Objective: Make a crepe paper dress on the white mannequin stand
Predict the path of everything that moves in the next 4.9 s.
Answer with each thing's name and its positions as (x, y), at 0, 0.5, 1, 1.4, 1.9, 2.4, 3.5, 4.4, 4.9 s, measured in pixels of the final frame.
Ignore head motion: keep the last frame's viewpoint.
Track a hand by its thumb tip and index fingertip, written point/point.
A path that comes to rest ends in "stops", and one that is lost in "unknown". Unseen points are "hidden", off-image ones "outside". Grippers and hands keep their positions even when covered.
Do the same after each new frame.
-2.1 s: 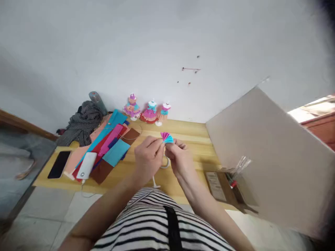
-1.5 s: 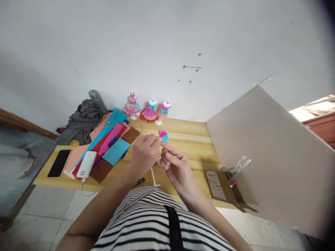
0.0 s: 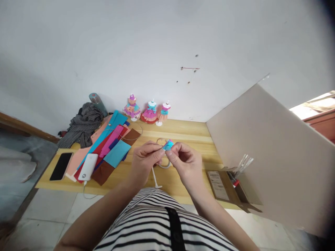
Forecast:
pink and blue pleated crepe paper piece: (168, 145) (168, 146) (167, 146) (168, 150) (162, 155) (159, 153) (163, 153) (159, 155) (157, 158)
left hand: (165, 151)/(167, 153) (168, 152)/(167, 158) (163, 150)/(164, 154) (165, 153)/(165, 159) (162, 156)/(164, 161) (163, 155)/(163, 157) (153, 153)/(154, 136) (143, 147)/(145, 159) (159, 164)/(158, 168)
right hand: (166, 149)/(173, 159) (167, 149)/(174, 160) (173, 151)/(171, 134) (174, 150)/(163, 142) (166, 155)/(166, 151) (164, 152)/(165, 150) (170, 156)/(169, 147) (162, 155)/(159, 147) (160, 159)/(155, 147)

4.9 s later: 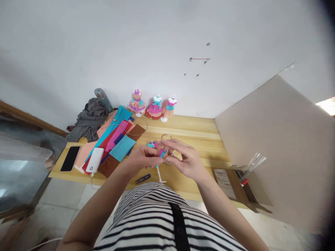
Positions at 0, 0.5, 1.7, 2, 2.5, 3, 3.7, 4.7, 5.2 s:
pink and blue pleated crepe paper piece: (162, 154) (162, 154) (157, 149) (157, 148) (161, 154) (160, 151) (163, 153) (166, 149) (169, 153)
left hand: (164, 160)/(163, 164) (167, 152)/(165, 158) (141, 135)/(149, 135) (159, 150)/(158, 149) (163, 152)/(164, 153) (162, 151)/(162, 152) (164, 153)/(163, 155) (168, 151)/(167, 151) (168, 156)/(168, 159)
right hand: (165, 156)/(160, 143) (159, 160)/(171, 134) (156, 154)/(161, 153) (157, 153)/(162, 150) (160, 161)/(163, 137) (163, 161)/(174, 131) (166, 157)/(170, 130) (171, 152)/(169, 137) (170, 153)/(169, 137)

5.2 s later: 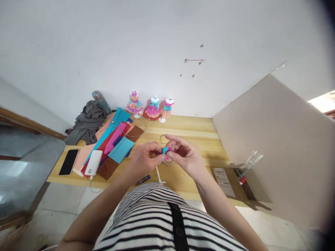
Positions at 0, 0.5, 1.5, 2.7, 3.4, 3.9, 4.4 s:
right hand: (167, 153)/(165, 137) (166, 155)/(160, 142) (170, 155)/(174, 154) (167, 151)/(166, 142) (170, 152)/(168, 148) (166, 152)/(165, 145) (173, 149)/(173, 146)

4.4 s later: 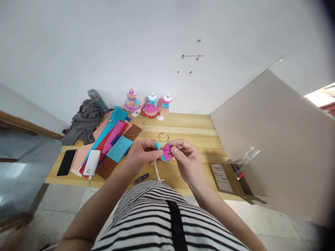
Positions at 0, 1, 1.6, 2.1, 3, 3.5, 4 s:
pink and blue pleated crepe paper piece: (164, 152) (155, 148) (155, 145) (160, 147) (164, 148) (159, 147) (150, 147)
left hand: (164, 152)/(162, 156) (155, 150)/(151, 156) (155, 145)/(151, 149) (161, 147)/(156, 151) (164, 148)/(161, 153) (160, 148)/(155, 152) (151, 148)/(148, 156)
right hand: (170, 148)/(170, 145) (179, 142)/(184, 154) (196, 145)/(202, 158) (196, 152)/(198, 159) (202, 149)/(205, 160) (189, 151)/(189, 158) unknown

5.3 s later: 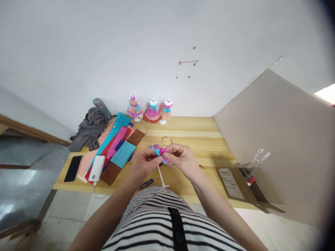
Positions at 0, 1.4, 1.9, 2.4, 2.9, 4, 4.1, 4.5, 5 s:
left hand: (166, 158)/(164, 160) (167, 156)/(164, 146) (163, 153)/(161, 149) (161, 156)/(159, 155) (163, 159)/(161, 158) (162, 156)/(160, 155) (161, 153)/(159, 154) (162, 153)/(162, 152) (159, 151)/(162, 150)
right hand: (160, 156)/(164, 157) (165, 150)/(166, 148) (162, 155)/(162, 154) (159, 160)/(162, 159) (164, 155)/(166, 155) (163, 152)/(168, 157) (163, 153)/(167, 158) (162, 155)/(166, 156) (164, 150)/(168, 155)

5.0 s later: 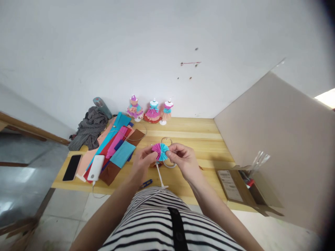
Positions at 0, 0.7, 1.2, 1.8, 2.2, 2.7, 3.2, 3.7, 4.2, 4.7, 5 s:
left hand: (159, 152)/(163, 151) (164, 154)/(160, 151) (167, 161)/(162, 159) (167, 160)/(162, 156) (167, 165)/(166, 152) (161, 152)/(159, 153) (161, 153)/(162, 150) (162, 153)/(162, 154) (163, 152)/(161, 152) (162, 154)/(161, 153) (161, 152)/(158, 151)

